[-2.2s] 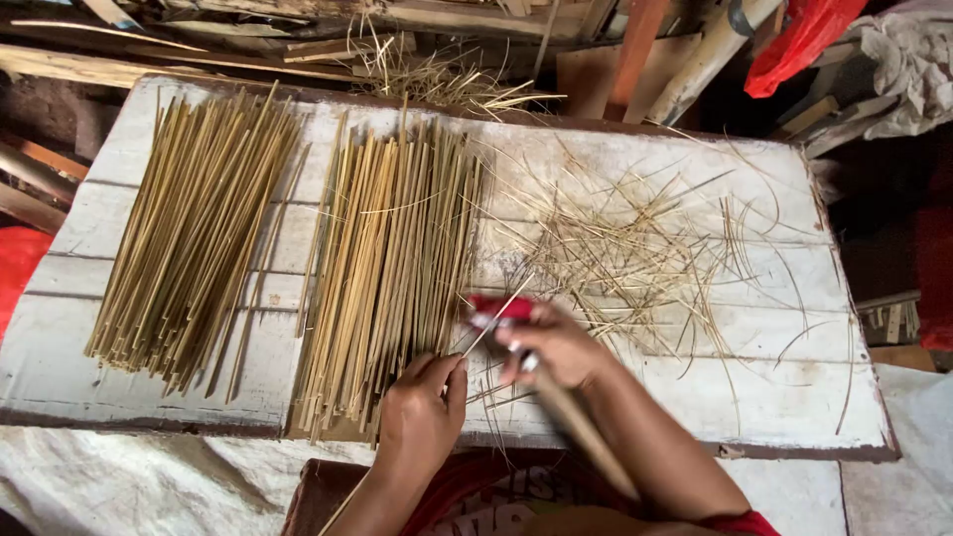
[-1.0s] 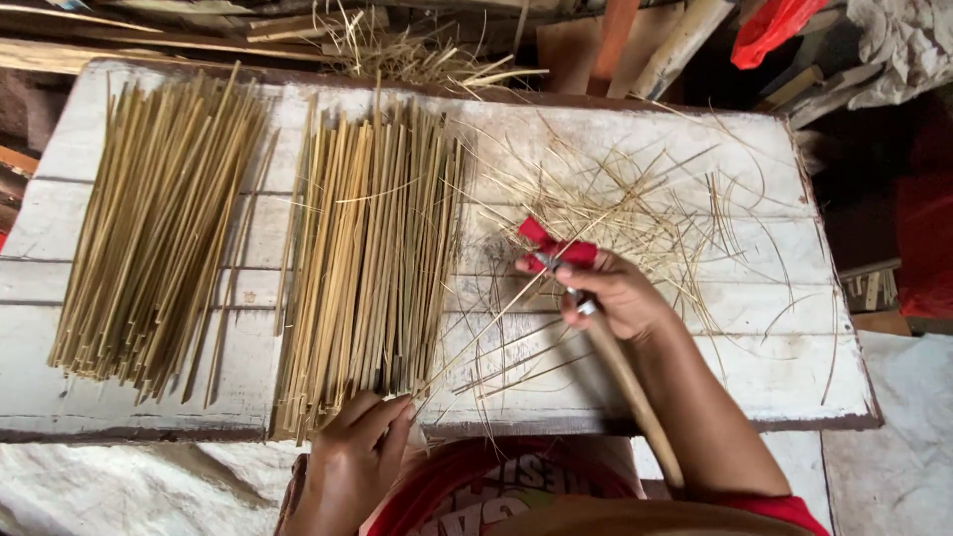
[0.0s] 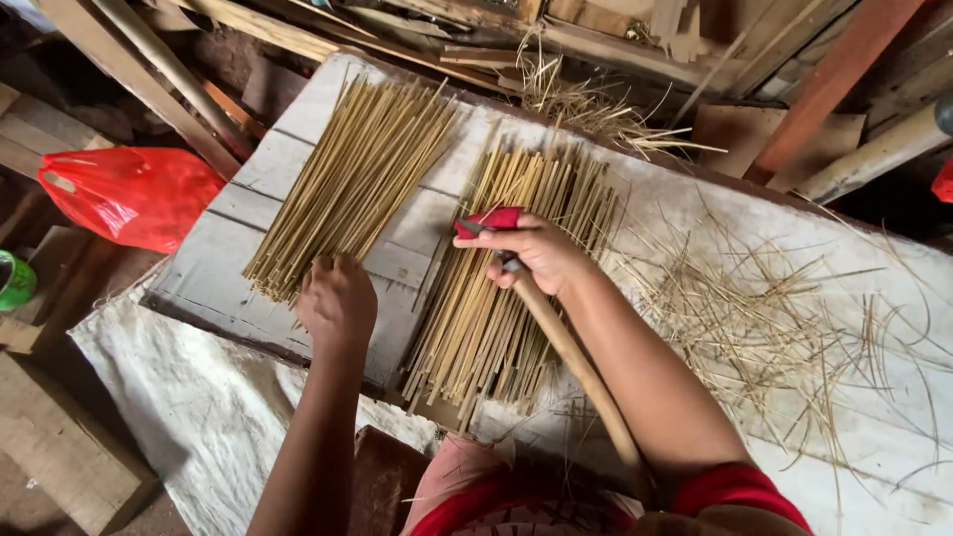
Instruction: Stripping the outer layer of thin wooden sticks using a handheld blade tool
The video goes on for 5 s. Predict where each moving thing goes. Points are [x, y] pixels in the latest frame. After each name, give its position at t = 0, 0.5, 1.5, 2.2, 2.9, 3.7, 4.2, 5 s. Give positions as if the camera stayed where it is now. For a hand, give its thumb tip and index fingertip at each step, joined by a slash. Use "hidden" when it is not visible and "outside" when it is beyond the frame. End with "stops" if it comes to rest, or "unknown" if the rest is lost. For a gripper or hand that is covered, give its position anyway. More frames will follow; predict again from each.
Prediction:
long wooden-handled knife: [566, 342] [641, 389] [674, 494] [708, 483] [764, 451] [719, 487] [820, 444] [703, 476]
thin wooden stick: hidden hidden [702, 352] [704, 330] [667, 347] [655, 339] [659, 348] [664, 342]
left hand: [356, 272]/[352, 271] [431, 258]/[428, 268] [602, 408]/[602, 393] [607, 406]/[613, 394] [565, 421]/[575, 423] [571, 423]/[581, 405] [556, 432]/[567, 425] [565, 414]/[576, 403]
right hand: [483, 241]/[470, 229] [575, 277]/[562, 264] [629, 410]/[617, 411] [651, 389]/[625, 363] [700, 342]/[684, 333] [677, 384]/[669, 384] [825, 299]/[790, 272] [650, 377]/[621, 336]

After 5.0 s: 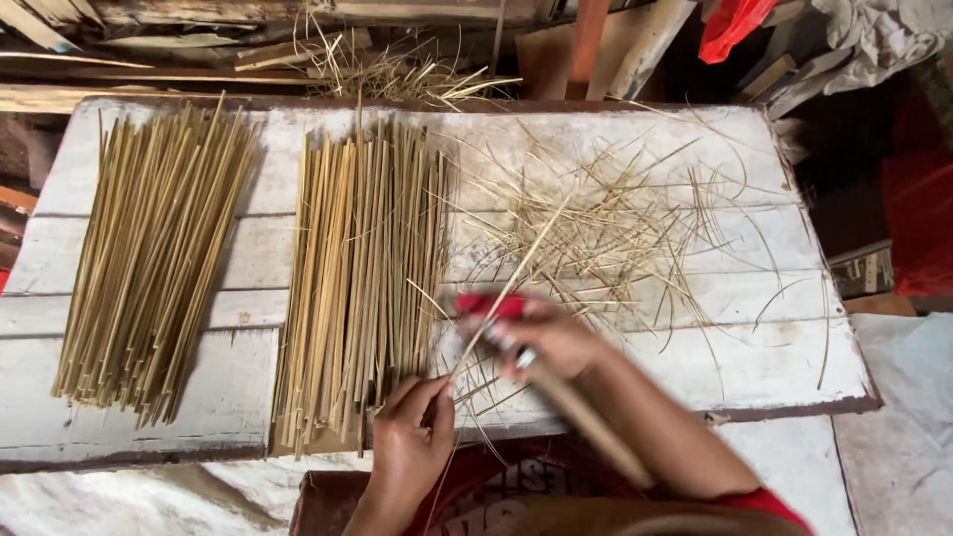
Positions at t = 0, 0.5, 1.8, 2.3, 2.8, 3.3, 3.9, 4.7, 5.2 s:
long wooden-handled knife: [566, 399] [551, 407] [591, 378] [603, 374] [658, 379] [714, 397] [716, 392] [649, 385] [609, 396]
thin wooden stick: [509, 286] [522, 286] [488, 350] [489, 354] [449, 326] [554, 246] [428, 78] [521, 317] [500, 353]
pile of wood shavings: [588, 231] [588, 231] [588, 231] [588, 231] [588, 231] [588, 231] [479, 69] [431, 80] [431, 80]
left hand: [441, 393]/[449, 378] [455, 379]/[458, 367] [471, 376]/[478, 369] [473, 388]/[480, 386] [438, 325]/[449, 367] [561, 224]/[557, 217] [408, 71]/[413, 60] [378, 385]/[363, 334] [472, 391]/[476, 376]
right hand: [490, 329]/[463, 299] [487, 347]/[468, 339] [535, 302]/[510, 290] [552, 293]/[535, 281] [630, 283]/[613, 263] [705, 298]/[691, 273] [710, 303]/[696, 277] [622, 285]/[602, 281] [547, 317]/[529, 301]

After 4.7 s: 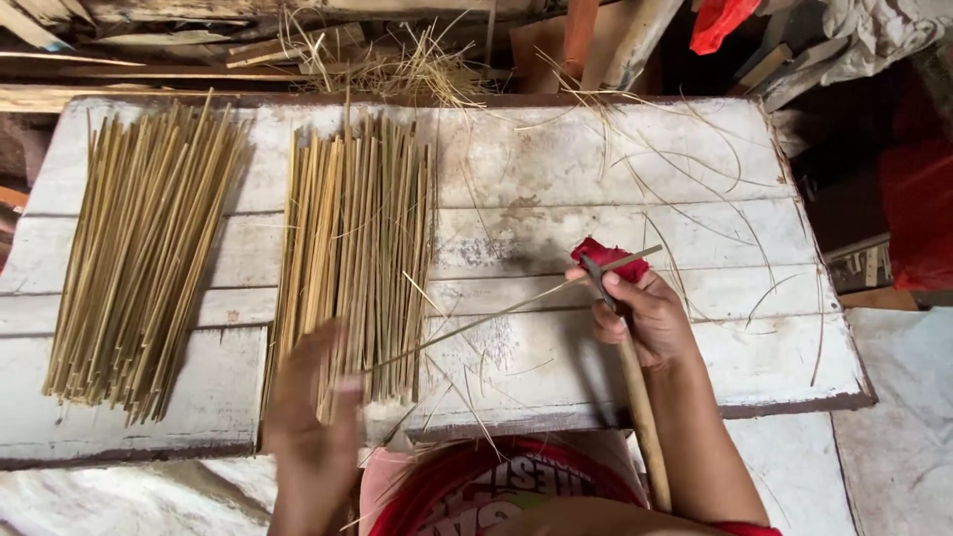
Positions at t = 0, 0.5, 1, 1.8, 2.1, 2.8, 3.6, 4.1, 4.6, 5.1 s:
long wooden-handled knife: [633, 380] [592, 390] [537, 420] [589, 391] [606, 368] [643, 341] [600, 371] [595, 354] [557, 381] [502, 406]
thin wooden stick: [506, 311] [485, 347] [477, 344] [467, 354] [471, 362] [471, 337] [445, 376] [435, 369] [434, 349] [470, 295]
left hand: [353, 378]/[340, 328] [457, 385]/[460, 370] [456, 385]/[468, 381] [447, 399]/[450, 367] [445, 411]/[454, 382] [445, 387]/[456, 366] [453, 377]/[460, 366] [441, 372]/[449, 370] [434, 355]/[432, 357] [422, 374]/[430, 361]
right hand: [607, 279]/[587, 275] [531, 311]/[514, 296] [477, 364]/[461, 357] [530, 307]/[539, 304] [544, 269]/[537, 263] [610, 214]/[587, 210] [546, 265]/[523, 236] [546, 247]/[534, 240] [489, 294]/[493, 303] [440, 363]/[416, 338]

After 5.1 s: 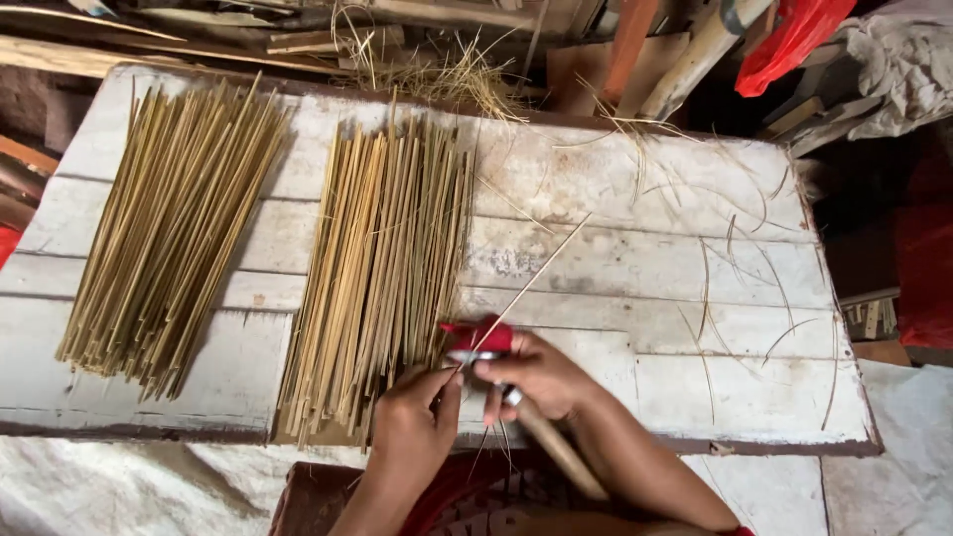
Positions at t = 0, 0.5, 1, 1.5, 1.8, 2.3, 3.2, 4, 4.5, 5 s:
long wooden-handled knife: [536, 423] [619, 368] [535, 335] [447, 342] [544, 363] [584, 416] [553, 439] [643, 366] [637, 378] [615, 390]
thin wooden stick: [509, 308] [501, 333] [283, 318] hidden hidden hidden hidden hidden hidden hidden
thin wooden stick: hidden hidden hidden hidden hidden hidden [527, 286] [529, 314] [531, 306] [523, 304]
left hand: [454, 383]/[463, 370] [430, 420]/[439, 413] [272, 341]/[279, 344] [203, 288]/[207, 294] [289, 297]/[268, 322] [344, 329]/[338, 333] [462, 377]/[468, 372] [458, 416]/[467, 403] [458, 407]/[462, 401] [449, 408]/[454, 400]
right hand: [477, 373]/[452, 346] [572, 280]/[552, 255] [462, 229]/[457, 221] [355, 256]/[338, 247] [493, 276]/[477, 258] [544, 336]/[534, 316] [479, 369]/[475, 378] [576, 265]/[561, 255] [557, 269]/[529, 256] [540, 297]/[503, 277]

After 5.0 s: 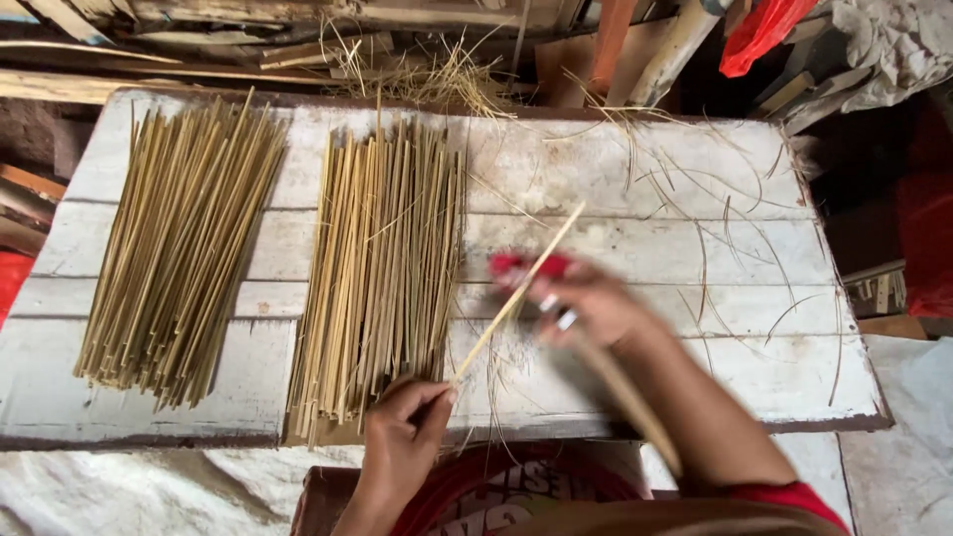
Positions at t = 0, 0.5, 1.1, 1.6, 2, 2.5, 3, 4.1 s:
long wooden-handled knife: [608, 372] [581, 397] [630, 365] [583, 402] [645, 362] [592, 389] [538, 414] [561, 394]
thin wooden stick: [517, 295] [516, 297] [528, 302] [526, 298] [529, 315] [523, 299] [519, 290] [513, 285]
left hand: [450, 400]/[454, 393] [453, 401]/[459, 398] [461, 407]/[463, 404] [459, 396]/[458, 387] [457, 410]/[460, 393] [451, 398]/[457, 393] [452, 375]/[453, 362] [448, 365]/[442, 358]
right hand: [529, 286]/[493, 269] [506, 325]/[479, 315] [567, 276]/[534, 250] [517, 334]/[490, 321] [593, 258]/[569, 242] [527, 323]/[498, 305] [476, 360]/[452, 343] [495, 325]/[469, 304]

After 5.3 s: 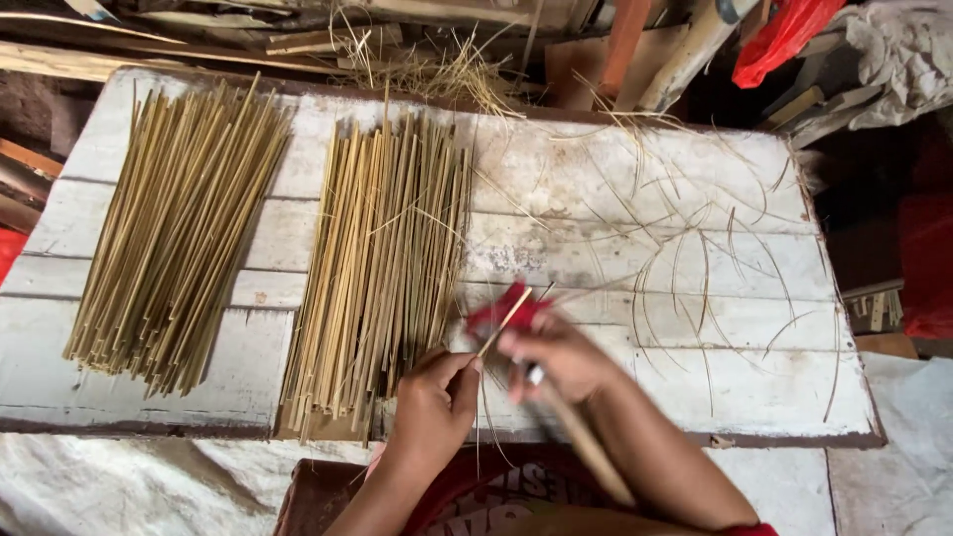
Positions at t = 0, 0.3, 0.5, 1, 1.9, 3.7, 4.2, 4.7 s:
long wooden-handled knife: [566, 412] [591, 402] [600, 388] [629, 401] [630, 396] [561, 422] [548, 421] [559, 413]
thin wooden stick: [471, 363] [477, 357] [482, 362] [378, 247] [510, 308] [511, 323] [507, 317] [502, 326]
left hand: [474, 367]/[484, 361] [483, 360]/[488, 365] [495, 354]/[500, 364] [360, 234]/[390, 223] [417, 381]/[406, 337] [458, 397]/[466, 396] [459, 388]/[469, 390] [457, 400]/[468, 372]
right hand: [501, 346]/[481, 341] [523, 319]/[523, 332] [548, 300]/[534, 289] [599, 312]/[585, 287] [592, 296]/[566, 280] [501, 358]/[480, 334] [493, 358]/[471, 338] [504, 339]/[487, 326]

